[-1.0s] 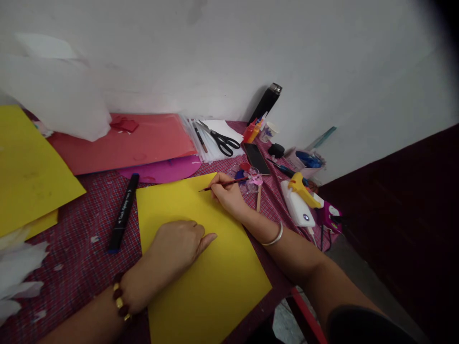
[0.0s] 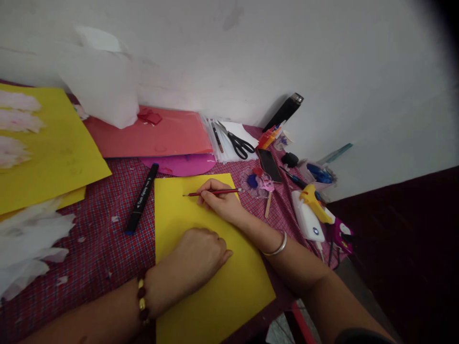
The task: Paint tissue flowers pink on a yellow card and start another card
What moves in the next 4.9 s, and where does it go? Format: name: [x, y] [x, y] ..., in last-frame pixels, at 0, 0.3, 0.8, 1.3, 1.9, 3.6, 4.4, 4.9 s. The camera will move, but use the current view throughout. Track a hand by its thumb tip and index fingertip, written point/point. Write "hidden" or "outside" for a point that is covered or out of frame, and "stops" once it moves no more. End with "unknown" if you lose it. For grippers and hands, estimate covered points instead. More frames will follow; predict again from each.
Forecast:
red pencil: [212, 192] [212, 194] [225, 197] [226, 212] [230, 215] [238, 229] [242, 223] [240, 216]
left hand: [228, 251]/[216, 254] [226, 251]/[216, 255] [227, 249]/[215, 254] [237, 278]/[220, 278] [235, 275]/[221, 278] unknown
right hand: [201, 194]/[200, 195] [200, 195]/[200, 196] [217, 197]/[213, 196] [210, 213]/[213, 212] [214, 218]/[216, 218] [226, 238]/[229, 240] [228, 233]/[230, 234] [225, 217]/[226, 221]

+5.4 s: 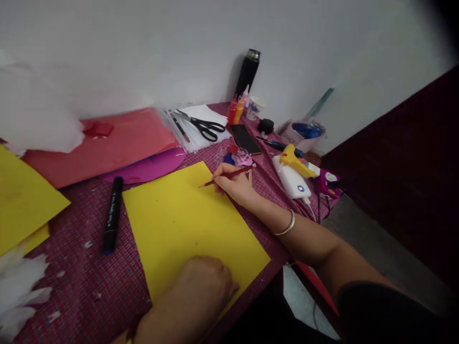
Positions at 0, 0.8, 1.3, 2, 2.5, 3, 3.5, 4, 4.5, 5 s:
red pencil: [227, 176] [224, 185] [225, 185] [225, 178] [221, 174] [217, 172] [218, 173] [220, 171] [224, 175] [277, 227]
left hand: [236, 297]/[240, 271] [226, 281]/[216, 286] [228, 278]/[217, 287] [225, 280]/[218, 286] [225, 278]/[218, 285] [227, 277]/[218, 286] [229, 275]/[219, 285] [229, 276]/[217, 283] [211, 273]/[197, 278] [125, 272]/[123, 270]
right hand: [213, 179]/[213, 180] [213, 192]/[215, 193] [214, 191]/[216, 193] [212, 181]/[213, 184] [209, 175]/[207, 174] [206, 174]/[205, 175] [207, 175]/[206, 176] [208, 171]/[207, 170] [212, 175]/[217, 178] [265, 233]/[263, 230]

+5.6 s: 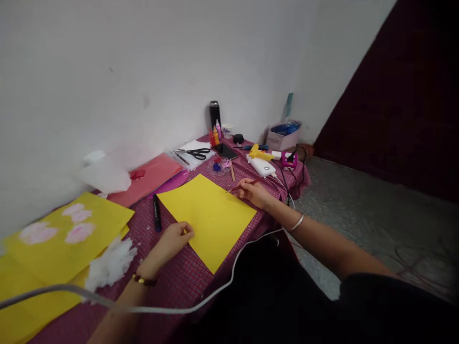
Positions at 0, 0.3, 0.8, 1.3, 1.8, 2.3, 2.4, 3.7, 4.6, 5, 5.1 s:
red pencil: [241, 186] [244, 184] [245, 189] [244, 191] [219, 178] [210, 185] [212, 180] [201, 189] hidden hidden hidden
blank yellow card sheet: [207, 215] [205, 213] [211, 215] [211, 217] [214, 222] stops
left hand: [197, 234]/[192, 237] [193, 235]/[190, 239] [193, 235]/[191, 235] [183, 225]/[178, 224] [188, 224]/[184, 229] [180, 225]/[179, 241] [176, 225]/[176, 241] [167, 232]/[171, 230] [186, 209]/[187, 213] [188, 212]/[187, 226] [190, 214]/[189, 229]
right hand: [241, 185]/[241, 187] [242, 182]/[242, 184] [238, 190]/[239, 190] [243, 188]/[240, 191] [209, 185]/[215, 189] [204, 176]/[206, 182] [207, 174]/[210, 179] [209, 178]/[212, 178] [190, 178]/[187, 168] [182, 216]/[184, 212] [184, 216]/[188, 214]

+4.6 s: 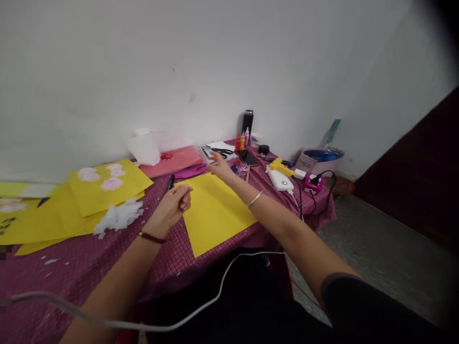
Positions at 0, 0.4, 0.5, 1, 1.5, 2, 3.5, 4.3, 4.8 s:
left hand: [191, 186]/[191, 192] [192, 191]/[188, 204] [193, 194]/[188, 206] [194, 193]/[191, 206] [194, 194]/[188, 208] [194, 196]/[189, 208] [194, 196]/[198, 209] [200, 198]/[200, 211] [201, 200]/[202, 211]
right hand: [205, 165]/[205, 157] [187, 194]/[189, 191] [188, 194]/[192, 194] [194, 194]/[193, 196] [193, 193]/[193, 196] [190, 196]/[191, 198] [189, 193]/[190, 194] [214, 179]/[207, 170] [278, 166]/[281, 163]

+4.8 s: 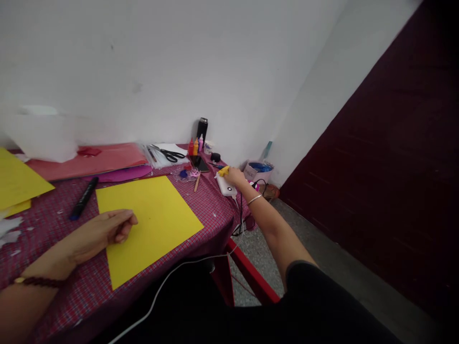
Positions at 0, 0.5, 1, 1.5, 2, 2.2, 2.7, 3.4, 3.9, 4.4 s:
yellow hot glue gun: [225, 171] [227, 169] [189, 165] [138, 180] [142, 184] [141, 184] [142, 184] [146, 175] [148, 185] [149, 186]
left hand: [134, 211]/[136, 224] [104, 198]/[105, 206] [106, 202]/[104, 205] [106, 213]/[108, 218] [105, 213]/[107, 217] [105, 213]/[107, 217] [106, 213]/[107, 217] [108, 219]/[109, 223] [104, 222]/[115, 216] [101, 233]/[114, 222]
right hand: [226, 174]/[229, 172] [227, 172]/[231, 173] [189, 172]/[184, 173] [134, 188]/[138, 192] [136, 191]/[144, 197] [136, 191]/[144, 194] [137, 191]/[141, 193] [143, 183]/[146, 185] [144, 191]/[150, 192] [145, 190]/[151, 189]

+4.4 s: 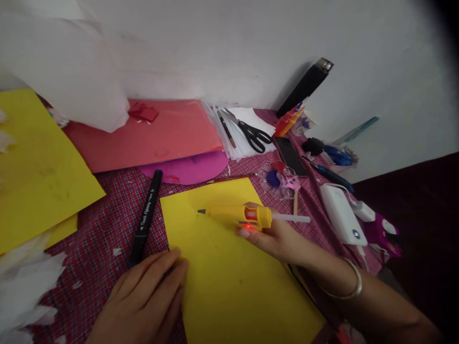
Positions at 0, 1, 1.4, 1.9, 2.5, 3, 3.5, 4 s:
yellow hot glue gun: [240, 215] [240, 213] [243, 218] [243, 223] [241, 226] [236, 220] [236, 220] [240, 229]
right hand: [238, 231]/[246, 227] [236, 231]/[243, 225] [241, 235]/[248, 230] [242, 241]/[249, 236] [239, 244]/[247, 238] [233, 239]/[240, 234] [232, 239]/[240, 236] [238, 246]/[245, 242]

